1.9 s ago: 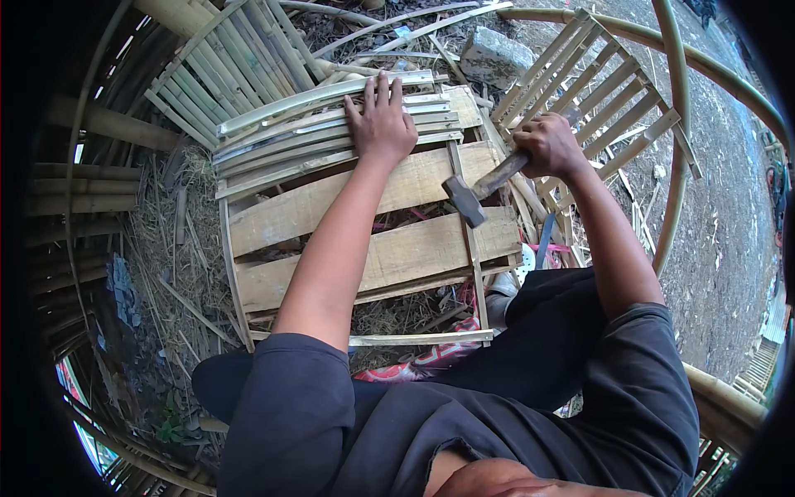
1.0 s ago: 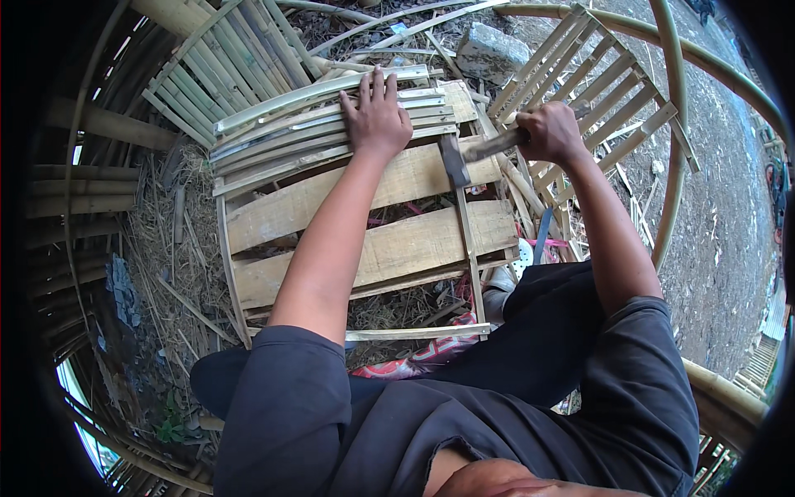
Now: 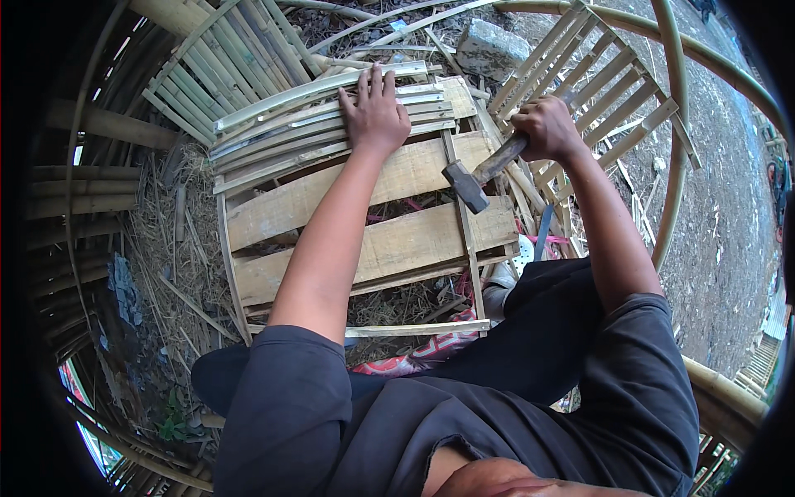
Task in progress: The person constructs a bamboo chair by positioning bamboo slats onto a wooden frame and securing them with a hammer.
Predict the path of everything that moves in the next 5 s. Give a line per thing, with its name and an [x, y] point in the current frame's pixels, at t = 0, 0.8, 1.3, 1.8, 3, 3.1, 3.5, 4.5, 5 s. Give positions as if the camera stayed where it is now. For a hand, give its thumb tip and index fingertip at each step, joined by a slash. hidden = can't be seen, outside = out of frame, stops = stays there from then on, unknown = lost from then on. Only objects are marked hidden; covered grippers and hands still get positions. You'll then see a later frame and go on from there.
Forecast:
hammer with wooden handle: [498, 160] [507, 94] [515, 122] [489, 144] [505, 144] [498, 142] [498, 142] [496, 140] [493, 133]
right hand: [524, 130]/[527, 129] [533, 110]/[534, 108] [511, 135]/[524, 160] [491, 157]/[509, 179] [520, 160]/[536, 169] [516, 160]/[531, 170] [509, 160]/[529, 182] [507, 156]/[524, 179] [508, 150]/[526, 169]

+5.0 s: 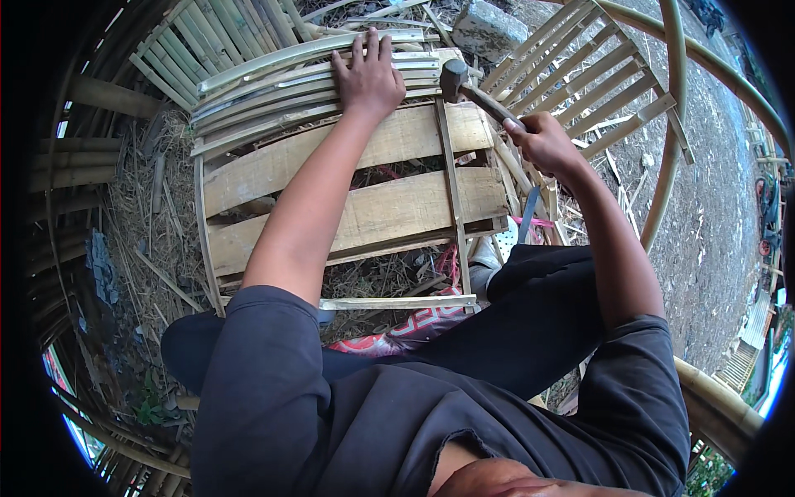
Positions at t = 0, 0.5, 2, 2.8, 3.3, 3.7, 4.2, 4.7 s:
hammer with wooden handle: [489, 106] [488, 100] [475, 93] [472, 93] [472, 89] [475, 80] [477, 100] [509, 73]
right hand: [503, 122]/[520, 145] [502, 115]/[519, 137] [484, 108]/[508, 130] [480, 109]/[507, 134] [482, 109]/[510, 133] [478, 102]/[499, 131] [485, 117]/[513, 141] [499, 104]/[510, 126]

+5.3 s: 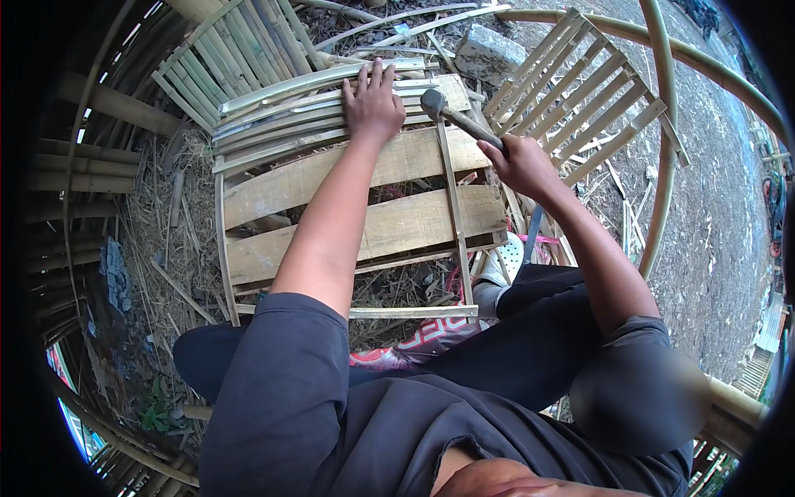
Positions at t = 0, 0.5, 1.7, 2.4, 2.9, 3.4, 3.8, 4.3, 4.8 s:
hammer with wooden handle: [472, 128] [474, 132] [476, 129] [478, 127] [457, 139] [487, 122] [484, 123] [456, 111] [474, 123]
right hand: [480, 145]/[508, 164] [484, 144]/[510, 154] [484, 145]/[510, 155] [484, 142]/[511, 160] [469, 156]/[493, 170] [490, 134]/[507, 172] [494, 124]/[502, 157] [464, 114]/[481, 151] [484, 128]/[499, 164]

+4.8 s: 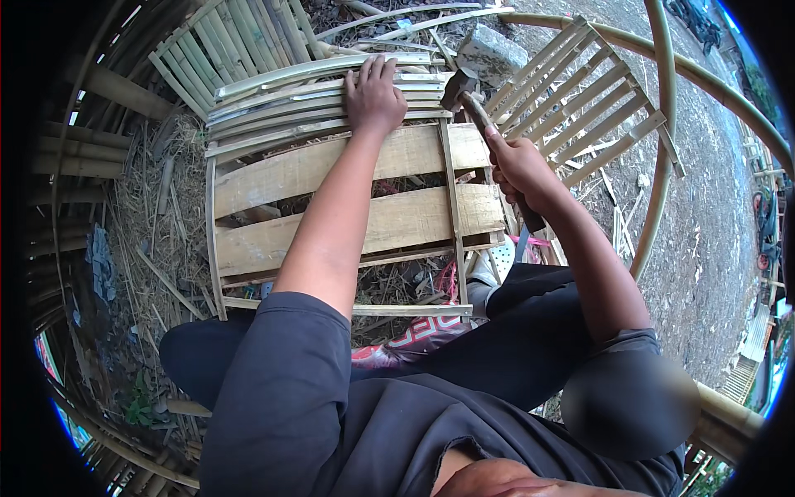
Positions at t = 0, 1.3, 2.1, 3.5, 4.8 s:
hammer with wooden handle: [483, 122] [368, 220] [382, 223] stops
left hand: [392, 85]/[391, 58] [217, 231]/[206, 216] [211, 246]/[214, 239] [270, 253]/[267, 222] [612, 286]/[634, 255]
right hand: [488, 128]/[500, 165] [387, 222]/[402, 212] [456, 179]/[470, 187] [552, 152]/[556, 159] [580, 268]/[564, 273]

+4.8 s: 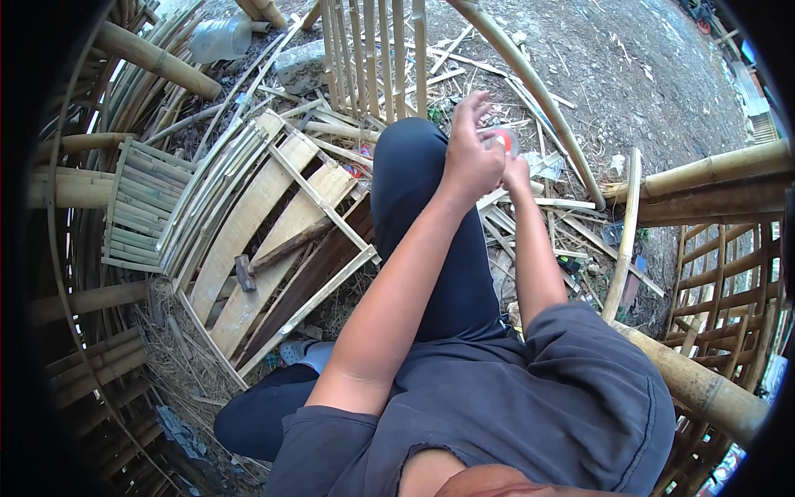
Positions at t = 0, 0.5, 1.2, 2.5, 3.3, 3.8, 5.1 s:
clear plastic cup with red label: [498, 143] [529, 137] [515, 144] [520, 142] [517, 136] [524, 133] [490, 218]
left hand: [493, 140]/[486, 97] [527, 157]/[511, 103] [515, 163]/[543, 142] [514, 152]/[503, 107] [514, 153]/[502, 107] [512, 158]/[495, 95] [453, 151]/[441, 124]
right hand: [505, 152]/[495, 167] [538, 148]/[530, 167] [561, 147]/[519, 153] [543, 120]/[538, 110] [530, 119]/[536, 113] [542, 131]/[547, 131] [489, 121]/[480, 128]

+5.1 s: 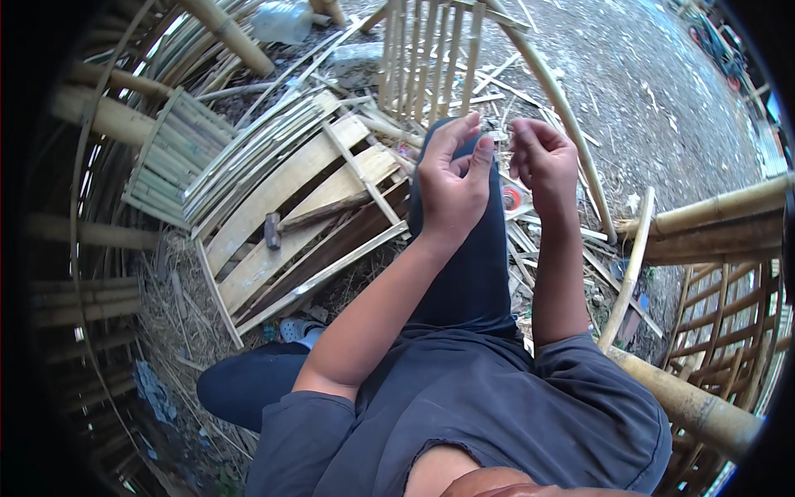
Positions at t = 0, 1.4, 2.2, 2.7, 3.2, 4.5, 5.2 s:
hammer with wooden handle: [316, 216] [295, 161] [328, 163] [324, 149] [325, 115] [348, 117] [300, 149]
slatted bamboo frame: [256, 166] [264, 177] [262, 172] [259, 167] [246, 153] [265, 160] [259, 163]
left hand: [487, 138]/[478, 118] [220, 283]/[223, 283] [213, 265]/[215, 264] [201, 259]/[203, 258] [201, 262]/[206, 259] [247, 259]/[251, 256] [257, 270]/[256, 273]
right hand: [516, 123]/[508, 130] [320, 178]/[339, 172] [368, 176]/[370, 169] [358, 165]/[364, 162] [361, 128]/[361, 122] [380, 118]/[381, 111] [336, 143]/[342, 138]

